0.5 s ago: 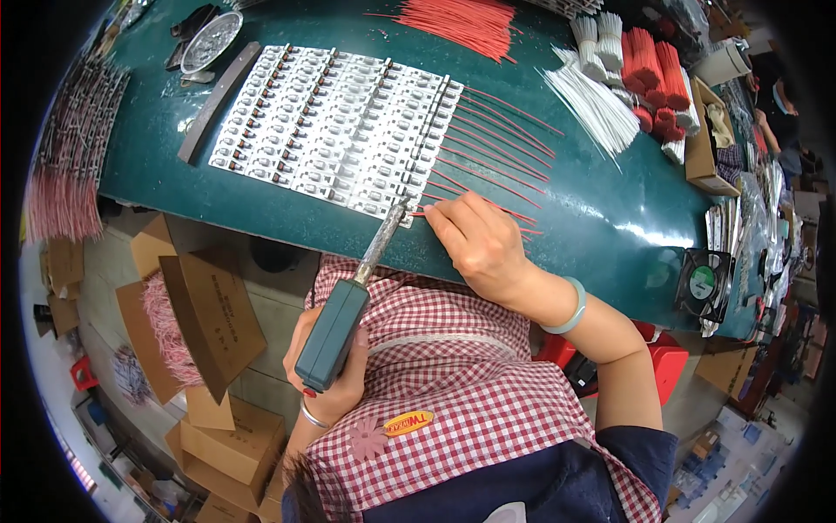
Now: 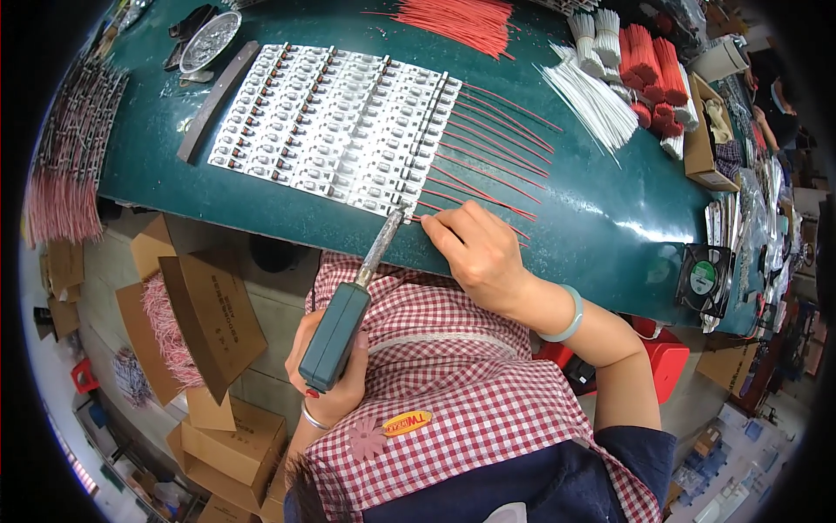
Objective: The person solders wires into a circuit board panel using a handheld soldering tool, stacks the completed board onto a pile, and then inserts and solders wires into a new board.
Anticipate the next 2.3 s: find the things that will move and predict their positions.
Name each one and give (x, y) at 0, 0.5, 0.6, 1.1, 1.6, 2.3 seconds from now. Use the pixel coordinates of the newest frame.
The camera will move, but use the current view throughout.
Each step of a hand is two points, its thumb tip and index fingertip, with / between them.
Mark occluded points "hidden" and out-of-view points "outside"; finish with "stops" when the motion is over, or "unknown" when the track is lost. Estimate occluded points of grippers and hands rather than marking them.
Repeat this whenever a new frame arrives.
dark green soldering gun: (340, 326) (348, 324) (347, 324) (108, 449) hidden (211, 173)
single red wire: (419, 218) (420, 218) (420, 218) (413, 218) (442, 241) (442, 241)
right hand: (442, 238)/(428, 219) (441, 244)/(433, 223) (442, 244)/(433, 223) (440, 240)/(430, 220) (459, 199)/(450, 180) (558, 94)/(558, 91)

